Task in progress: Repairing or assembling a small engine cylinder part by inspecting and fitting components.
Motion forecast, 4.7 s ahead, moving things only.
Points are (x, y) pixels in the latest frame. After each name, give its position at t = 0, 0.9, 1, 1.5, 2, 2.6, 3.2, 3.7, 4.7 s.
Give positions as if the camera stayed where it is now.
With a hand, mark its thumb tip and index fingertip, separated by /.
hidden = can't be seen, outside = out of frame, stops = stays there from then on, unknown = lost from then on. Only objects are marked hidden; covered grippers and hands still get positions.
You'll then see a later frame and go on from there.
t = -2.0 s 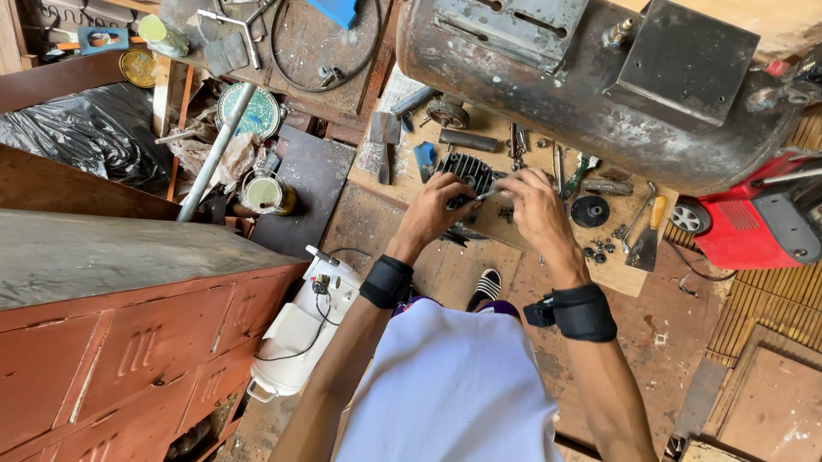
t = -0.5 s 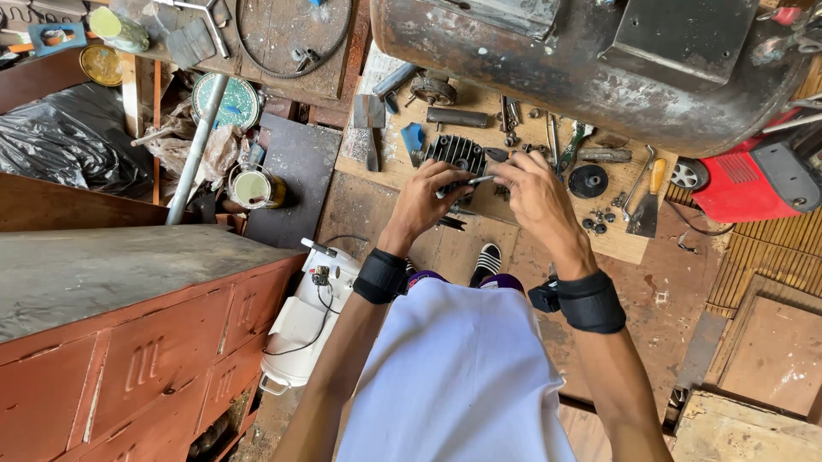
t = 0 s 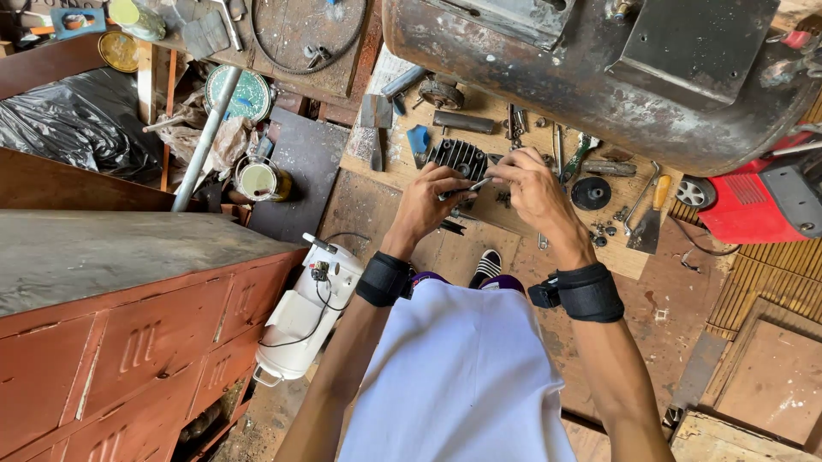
L-shaped metal hex key: (480, 184) (466, 201) (467, 198) (482, 196) (497, 191) (491, 190) (489, 187) (488, 181) (479, 197)
left hand: (472, 196)/(469, 183) (462, 199)/(470, 170) (457, 200)/(462, 160) (465, 204)/(463, 189) (479, 229)/(471, 211) (466, 201)/(433, 143) (466, 203)/(435, 145) (485, 202)/(475, 181) (462, 201)/(458, 189)
right hand: (511, 178)/(489, 170) (468, 210)/(471, 200) (478, 211)/(480, 201) (514, 208)/(497, 192) (520, 192)/(510, 184) (519, 187)/(503, 180) (518, 179)/(498, 173) (517, 175)/(495, 171) (488, 209)/(488, 195)

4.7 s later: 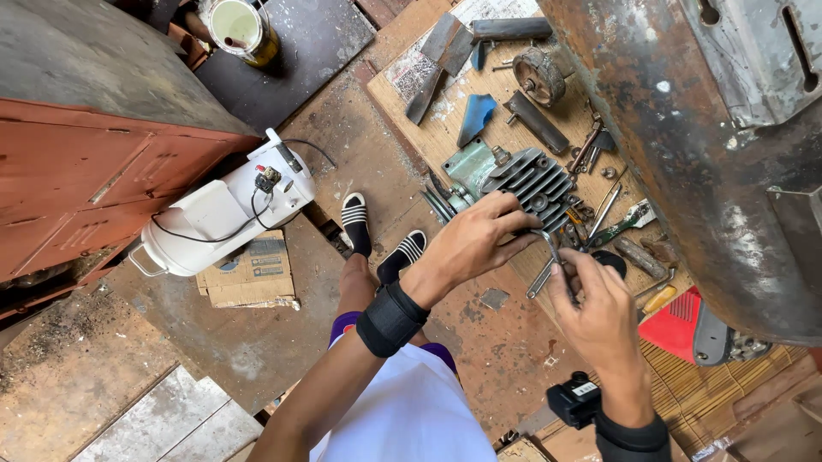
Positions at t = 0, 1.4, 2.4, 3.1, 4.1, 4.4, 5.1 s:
L-shaped metal hex key: (554, 252) (556, 232) (614, 252) (572, 245) (569, 256) (570, 279) (566, 265)
left hand: (532, 244)/(536, 226) (533, 243)/(533, 224) (525, 242)/(534, 218) (526, 240)/(529, 221) (535, 245)/(542, 229) (535, 248)/(534, 233) (548, 252)/(553, 232)
right hand: (553, 269)/(562, 253) (601, 245)/(570, 218) (590, 246)/(596, 239) (547, 236)/(555, 227) (552, 262)/(563, 230) (571, 287)/(574, 261) (575, 268)/(598, 247)

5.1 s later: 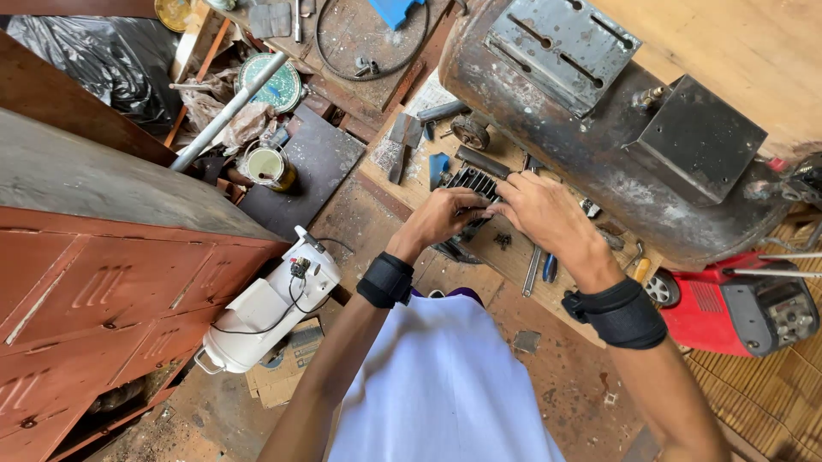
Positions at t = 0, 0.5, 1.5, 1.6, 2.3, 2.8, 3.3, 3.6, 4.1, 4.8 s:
right hand: (495, 211)/(503, 194) (482, 212)/(494, 206) (492, 211)/(497, 191) (492, 206)/(498, 193) (488, 224)/(486, 203) (484, 205)/(498, 188) (493, 210)/(502, 199) (488, 204)/(505, 203) (494, 231)/(491, 204) (486, 196)/(490, 180)

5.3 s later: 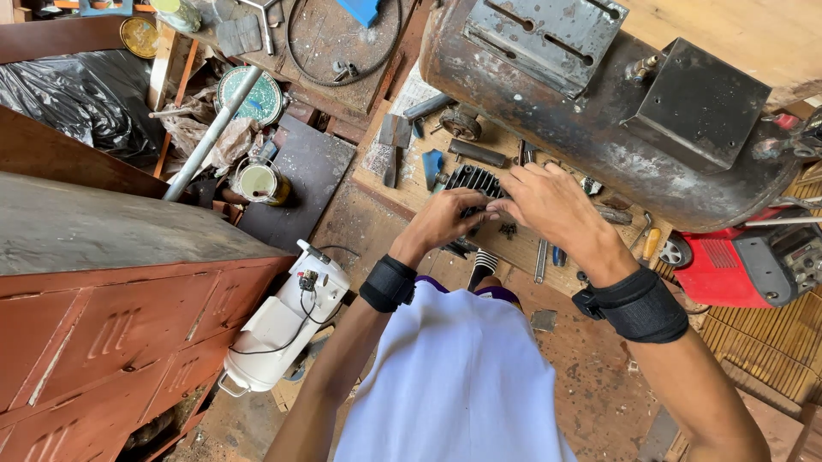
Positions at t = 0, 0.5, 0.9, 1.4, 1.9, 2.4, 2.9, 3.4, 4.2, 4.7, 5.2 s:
L-shaped metal hex key: (492, 209) (496, 206) (493, 205) (487, 191) (495, 198) (493, 198) (499, 205) (490, 201) (484, 189) stops
right hand: (492, 208)/(503, 185) (492, 223)/(489, 196) (486, 219)/(500, 200) (481, 203)/(483, 176) (498, 202)/(507, 189) (488, 204)/(509, 202) (508, 218)/(492, 196) (487, 216)/(498, 199) (495, 204)/(491, 183) (494, 199)/(501, 185) (482, 203)/(498, 198)

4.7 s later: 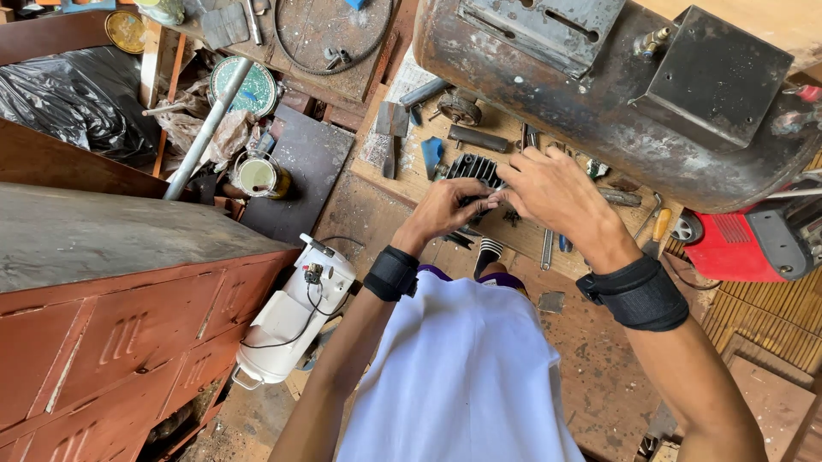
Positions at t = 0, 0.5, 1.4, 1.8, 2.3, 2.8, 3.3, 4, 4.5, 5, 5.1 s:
right hand: (502, 195)/(509, 180) (489, 200)/(506, 194) (483, 206)/(503, 199) (498, 209)/(482, 186) (504, 203)/(504, 185) (488, 206)/(510, 205) (506, 214)/(501, 191) (487, 198)/(476, 175) (499, 200)/(513, 185) (497, 208)/(492, 187) (500, 213)/(496, 189)

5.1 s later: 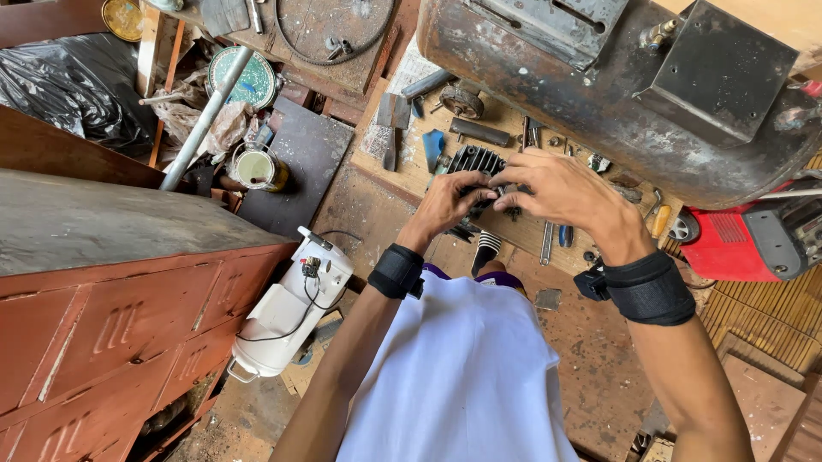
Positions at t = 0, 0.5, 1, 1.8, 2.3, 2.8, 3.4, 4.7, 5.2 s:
right hand: (501, 205)/(496, 181) (482, 180)/(497, 180) (496, 194)/(514, 177) (499, 207)/(498, 180) (490, 208)/(492, 180) (484, 175)/(500, 173) (496, 190)/(516, 177) (501, 207)/(502, 182) (485, 207)/(492, 181)

